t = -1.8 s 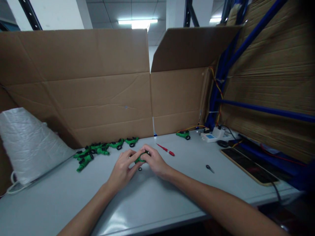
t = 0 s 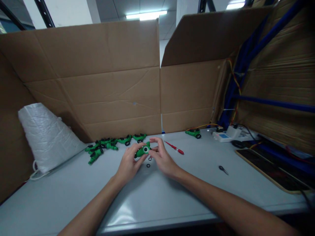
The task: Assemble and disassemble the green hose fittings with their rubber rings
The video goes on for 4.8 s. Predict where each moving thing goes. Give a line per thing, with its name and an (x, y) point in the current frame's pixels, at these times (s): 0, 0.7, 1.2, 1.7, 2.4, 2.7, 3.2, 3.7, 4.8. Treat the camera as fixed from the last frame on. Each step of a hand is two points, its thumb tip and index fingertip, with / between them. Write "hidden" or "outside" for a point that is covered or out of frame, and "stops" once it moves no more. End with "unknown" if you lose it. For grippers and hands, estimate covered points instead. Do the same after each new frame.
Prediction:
green hose fitting: (143, 151) (146, 155) (140, 149) (133, 146) (135, 148) (134, 148) (134, 147) (137, 147) (138, 148)
black threaded cap: hidden hidden (156, 154) (156, 154) (155, 154) (156, 154) (155, 154) (153, 147) (147, 151)
left hand: (146, 156)/(146, 147) (148, 159)/(151, 149) (143, 153)/(141, 145) (138, 146)/(133, 140) (131, 143)/(137, 140) (130, 141)/(136, 141) (135, 143)/(131, 139) (141, 149)/(137, 148) (144, 152)/(140, 149)
right hand: (150, 152)/(151, 141) (150, 153)/(147, 152) (162, 138)/(159, 134) (163, 142)/(162, 144) (156, 153)/(155, 151) (157, 158)/(151, 152) (157, 157)/(152, 154) (151, 150)/(153, 148) (148, 155)/(147, 151)

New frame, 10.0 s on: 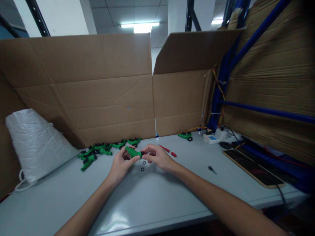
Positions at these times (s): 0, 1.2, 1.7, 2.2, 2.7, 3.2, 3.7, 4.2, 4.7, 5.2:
right hand: (142, 158)/(142, 154) (142, 154)/(144, 158) (142, 155)/(143, 155) (141, 157)/(143, 155) (141, 159)/(143, 154) (140, 159)/(141, 152) (142, 155)/(144, 157) (142, 157)/(143, 159) (142, 155)/(144, 161) (141, 154)/(145, 162)

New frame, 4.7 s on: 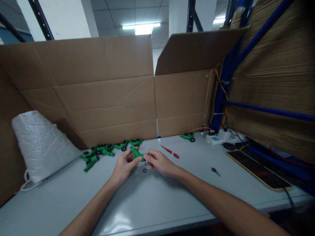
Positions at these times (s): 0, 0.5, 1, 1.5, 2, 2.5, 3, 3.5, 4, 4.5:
green hose fitting: (136, 154) (137, 154) (138, 154) (134, 152) (131, 152) (132, 157) (129, 158) stops
black threaded cap: (144, 157) (145, 158) (146, 158) (143, 154) (138, 150) (135, 150) (133, 152) stops
left hand: (142, 158)/(140, 151) (142, 158)/(140, 150) (143, 159)/(140, 150) (139, 155)/(137, 152) (136, 151)/(132, 147) (131, 149)/(127, 146) (129, 150)/(128, 147) (130, 150)/(130, 146) stops
right hand: (144, 156)/(146, 162) (143, 154)/(147, 163) (146, 151)/(147, 164) (147, 159)/(145, 156) (149, 156)/(147, 157) (147, 163)/(141, 161) (142, 172)/(136, 166) (144, 165)/(140, 163) (147, 166)/(143, 167) (147, 164)/(146, 166)

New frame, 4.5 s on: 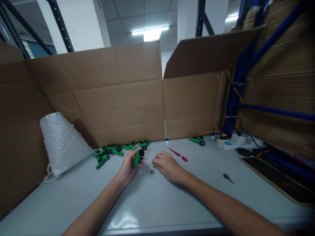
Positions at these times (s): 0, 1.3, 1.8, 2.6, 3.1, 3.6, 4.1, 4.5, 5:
green hose fitting: (137, 159) (138, 154) (140, 154) (145, 160) (145, 161) (146, 159) stops
black threaded cap: (141, 153) (143, 150) (146, 152) (149, 157) stops
left hand: (138, 150)/(139, 146) (140, 149)/(137, 145) (143, 150)/(143, 148) (145, 153)/(150, 154) (146, 152)/(152, 155) (146, 152)/(149, 153) stops
right hand: (155, 165)/(154, 166) (155, 156)/(154, 156) (153, 156)/(153, 159) (153, 157)/(151, 157) (154, 156)/(152, 156) (152, 158)/(149, 158) (152, 157)/(151, 158) (151, 159)/(151, 159) (152, 159)/(153, 161)

